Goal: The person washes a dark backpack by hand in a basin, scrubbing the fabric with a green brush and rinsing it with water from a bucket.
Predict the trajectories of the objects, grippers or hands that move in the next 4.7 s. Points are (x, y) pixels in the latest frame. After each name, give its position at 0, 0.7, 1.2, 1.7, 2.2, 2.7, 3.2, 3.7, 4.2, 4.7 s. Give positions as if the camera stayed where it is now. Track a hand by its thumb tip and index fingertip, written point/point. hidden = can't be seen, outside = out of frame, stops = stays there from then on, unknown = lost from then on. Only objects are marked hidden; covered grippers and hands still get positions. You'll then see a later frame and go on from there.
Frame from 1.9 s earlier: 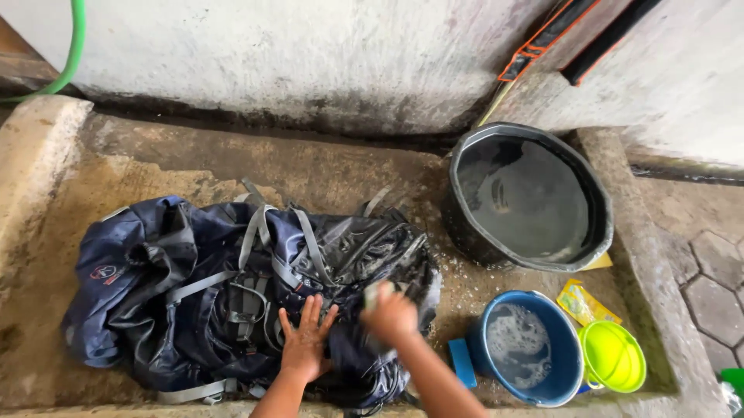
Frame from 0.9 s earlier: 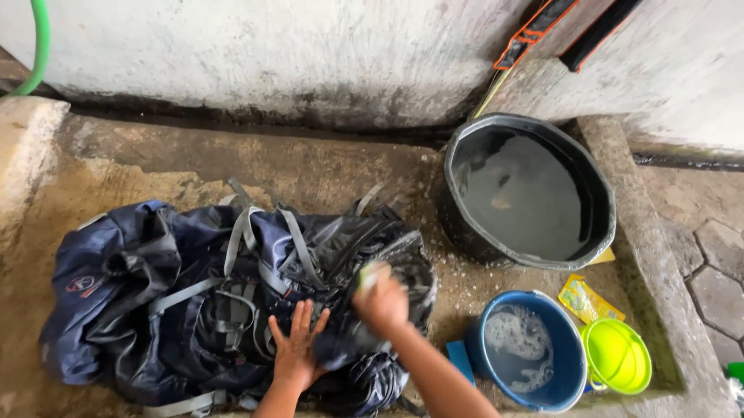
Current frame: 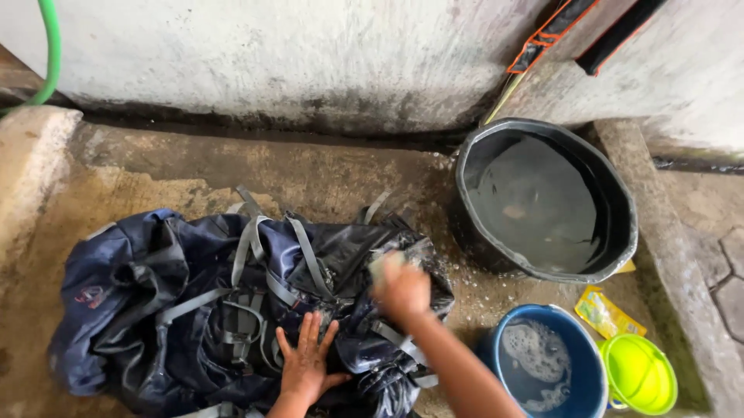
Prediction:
green and white scrub brush: (385, 268) (368, 340) (438, 321) (410, 340) (430, 287) (421, 262) (421, 261) (399, 311) (380, 334) (520, 313)
left hand: (345, 376)/(332, 319) (333, 351)/(335, 313) (266, 276)/(259, 256) (352, 354)/(358, 311) (344, 365)/(337, 310) (347, 365)/(339, 309) (347, 364)/(333, 316) (347, 360)/(339, 312) (343, 345)/(342, 306) (365, 348)/(365, 339)
right hand: (388, 279)/(400, 254) (365, 356)/(377, 322) (417, 329)/(442, 312) (411, 358)/(409, 320) (416, 303)/(423, 292) (411, 278)/(420, 248) (408, 279)/(423, 253) (385, 325)/(403, 294) (374, 357)/(381, 326) (514, 320)/(529, 308)

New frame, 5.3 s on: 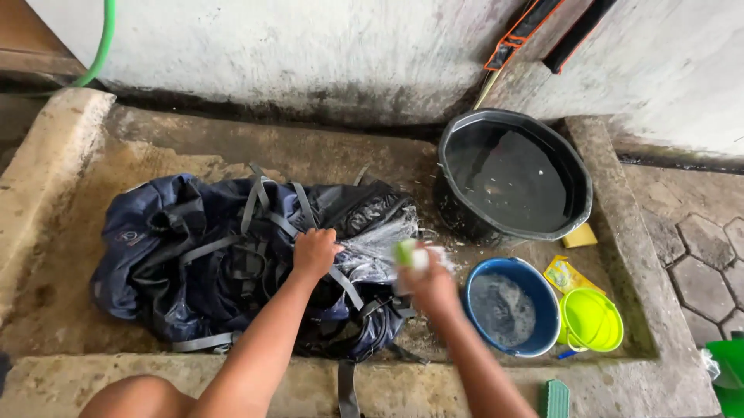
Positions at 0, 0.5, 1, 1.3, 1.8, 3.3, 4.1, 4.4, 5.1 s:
green and white scrub brush: (409, 255) (345, 293) (358, 280) (407, 273) (368, 271) (377, 308) (365, 280) (323, 286) (390, 291)
left hand: (339, 248)/(330, 244) (339, 252)/(327, 251) (340, 303)/(350, 285) (346, 336)/(355, 312) (372, 342)/(371, 326) (359, 302)/(360, 302) (326, 283)/(327, 283) (314, 294)/(325, 289) (313, 286)/(321, 283)
right hand: (400, 268)/(417, 250) (352, 303)/(361, 281) (362, 291)/(376, 274) (394, 280)/(403, 264) (372, 282)/(379, 260) (371, 322)/(387, 301) (363, 294)/(379, 269) (330, 295)/(344, 261) (378, 293)/(397, 276)

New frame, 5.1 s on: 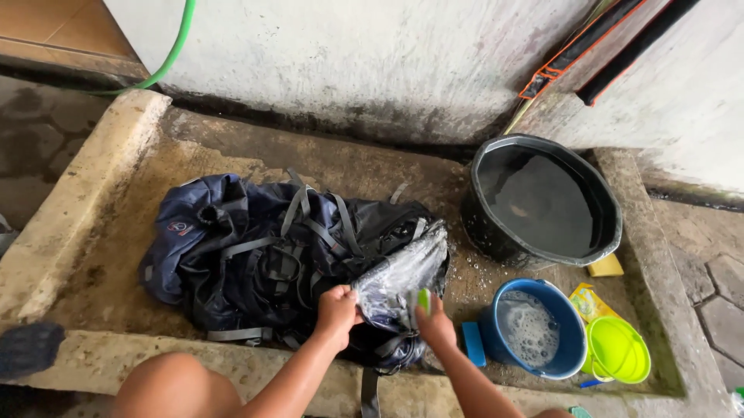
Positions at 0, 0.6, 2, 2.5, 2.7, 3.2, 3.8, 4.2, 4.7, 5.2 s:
green and white scrub brush: (421, 302) (405, 296) (427, 255) (432, 254) (379, 292) (386, 306) (421, 266) (415, 258) (416, 232) (409, 238)
left hand: (350, 290)/(358, 287) (347, 278)/(352, 276) (392, 357)/(393, 346) (399, 365)/(393, 361) (391, 369)/(383, 363) (392, 368)/(383, 363) (400, 367)/(392, 362) (390, 374)/(383, 368) (386, 374)/(379, 363) (389, 374)/(379, 363)
right hand: (410, 302)/(428, 287) (393, 306)/(411, 294) (417, 263)/(424, 271) (429, 264)/(431, 245) (378, 302)/(382, 281) (391, 316)/(388, 295) (416, 275)/(418, 261) (416, 265)/(419, 246) (409, 249)/(416, 229) (418, 248)/(412, 235)

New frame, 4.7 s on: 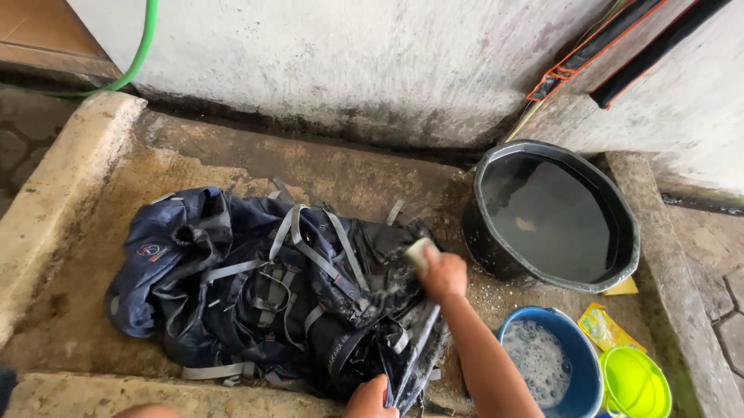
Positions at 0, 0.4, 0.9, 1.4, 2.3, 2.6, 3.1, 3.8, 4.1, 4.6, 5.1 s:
dark navy backpack: (277, 290) (277, 293) (277, 293) (277, 294) (278, 289) (283, 289) (284, 288) (291, 293) (285, 283) (292, 297) (291, 287)
green and white scrub brush: (421, 254) (413, 260) (417, 248) (425, 261) (378, 317) (443, 320) (433, 325) (470, 320) (508, 302) (543, 313) (378, 352)
right hand: (413, 273)/(421, 250) (423, 271)/(417, 256) (423, 261)/(424, 242) (430, 271)/(434, 260) (379, 328)/(393, 305) (433, 324)/(452, 326) (420, 342)/(441, 331) (477, 311)/(478, 315) (500, 303)/(522, 305) (537, 313)/(553, 315) (375, 377)/(381, 343)

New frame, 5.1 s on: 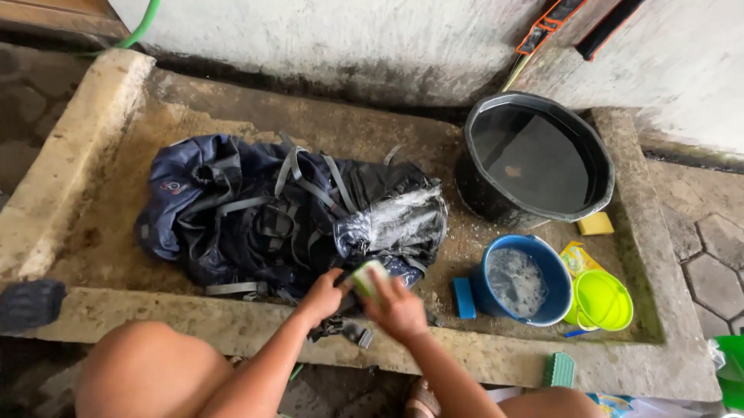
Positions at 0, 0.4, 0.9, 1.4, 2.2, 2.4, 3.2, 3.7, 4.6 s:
green and white scrub brush: (367, 279) (357, 292) (392, 275) (421, 283) (410, 280) (394, 292) (377, 297) (403, 277) (411, 279)
left hand: (349, 282)/(350, 280) (349, 317)/(349, 302) (348, 330)/(345, 314) (401, 330)/(399, 296) (374, 303)/(371, 303) (375, 309)/(381, 298) (376, 353)/(354, 329) (371, 307)/(359, 282) (353, 271)/(348, 267)
right hand: (365, 300)/(370, 270) (351, 308)/(359, 279) (382, 278)/(396, 268) (414, 291)/(430, 274) (406, 287)/(418, 265) (386, 297)/(397, 279) (368, 307)/(371, 282) (395, 286)/(406, 262) (405, 286)/(426, 268)

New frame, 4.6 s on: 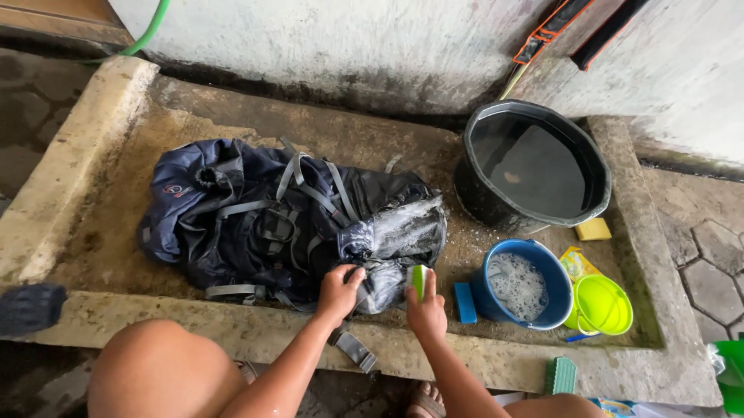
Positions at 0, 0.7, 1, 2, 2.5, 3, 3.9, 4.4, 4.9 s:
green and white scrub brush: (417, 282) (323, 300) (362, 284) (352, 286) (361, 299) (396, 273) (303, 240) (280, 218) (402, 296)
left hand: (361, 272)/(356, 269) (312, 324)/(318, 322) (326, 313)/(329, 300) (334, 266)/(338, 279) (328, 257)/(328, 267) (308, 272)/(305, 258) (289, 203)/(290, 207) (263, 189)/(254, 205) (309, 220)/(320, 221)
right hand: (411, 288)/(433, 271) (323, 311)/(340, 282) (353, 293)/(373, 267) (347, 301)/(353, 268) (362, 316)/(349, 295) (387, 280)/(404, 259) (290, 259)/(317, 219) (269, 237)/(300, 199) (401, 310)/(408, 278)

